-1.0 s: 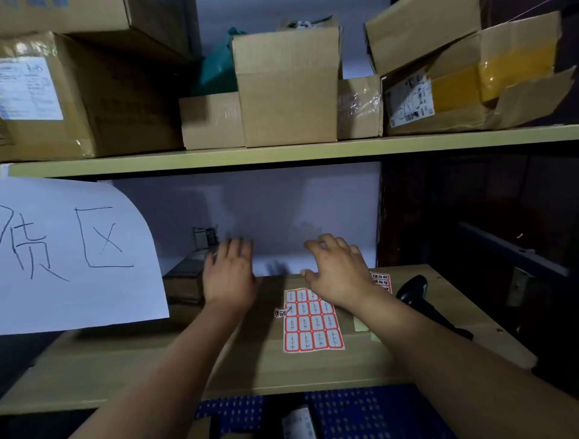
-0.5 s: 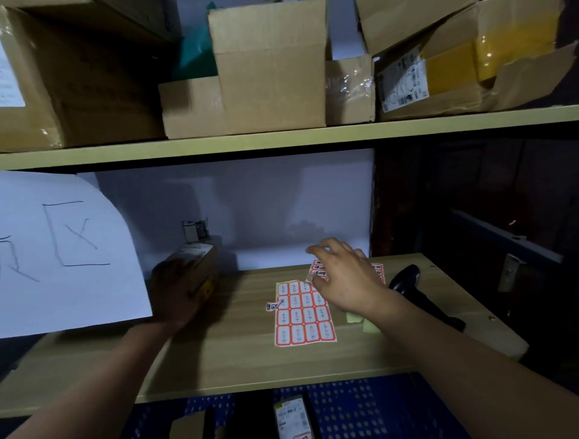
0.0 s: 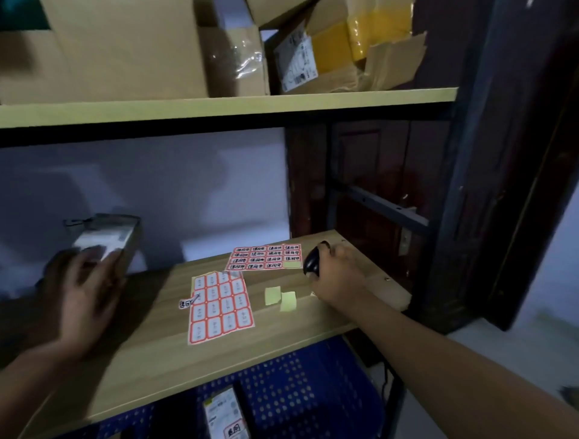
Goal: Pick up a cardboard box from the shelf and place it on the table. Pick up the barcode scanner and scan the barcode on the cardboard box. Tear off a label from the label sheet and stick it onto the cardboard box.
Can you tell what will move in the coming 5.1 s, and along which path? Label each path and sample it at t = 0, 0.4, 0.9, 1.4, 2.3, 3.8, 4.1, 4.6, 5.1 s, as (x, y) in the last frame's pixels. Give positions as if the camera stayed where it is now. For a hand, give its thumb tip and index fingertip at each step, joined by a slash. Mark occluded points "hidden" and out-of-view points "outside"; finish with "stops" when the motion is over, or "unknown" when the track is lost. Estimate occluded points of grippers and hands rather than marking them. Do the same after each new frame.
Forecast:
small cardboard box with white shipping label: (103, 251) (225, 226) (199, 234) (190, 241) (179, 260) (115, 305) (117, 299) (117, 287) (124, 285)
black handheld barcode scanner: (317, 262) (321, 254) (245, 229) (234, 238) (313, 253) (324, 266) stops
small red-bordered sticker label: (186, 303) hidden hidden hidden hidden (180, 286) (139, 305) (130, 303) (150, 301)
left hand: (95, 284)/(105, 258) (231, 285)/(232, 244) (218, 298)/(216, 260) (211, 306)/(205, 270) (196, 309)/(191, 278) (139, 353)/(135, 318) (147, 341)/(106, 309) (141, 337)/(108, 306) (154, 330)/(125, 295)
right hand: (312, 275)/(322, 249) (319, 271)/(321, 272) (248, 207)/(237, 234) (227, 214)/(228, 251) (316, 268)/(325, 250) (186, 279)/(186, 282) (133, 303)/(147, 290) (115, 301)/(163, 277) (144, 308)/(163, 279)

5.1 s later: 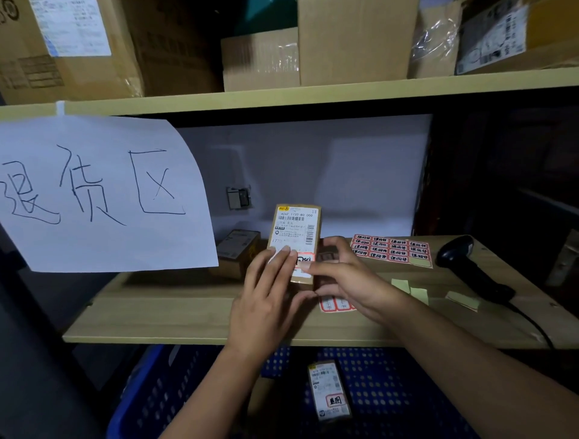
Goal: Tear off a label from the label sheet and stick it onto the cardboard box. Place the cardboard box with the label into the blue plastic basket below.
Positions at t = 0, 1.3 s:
small cardboard box with white shipping label: (295, 243) (351, 408)
small red-bordered sticker label: (305, 262) (367, 418)
left hand: (306, 288)/(288, 253) outside/(353, 411)
right hand: (302, 267)/(313, 247) (372, 429)/(358, 360)

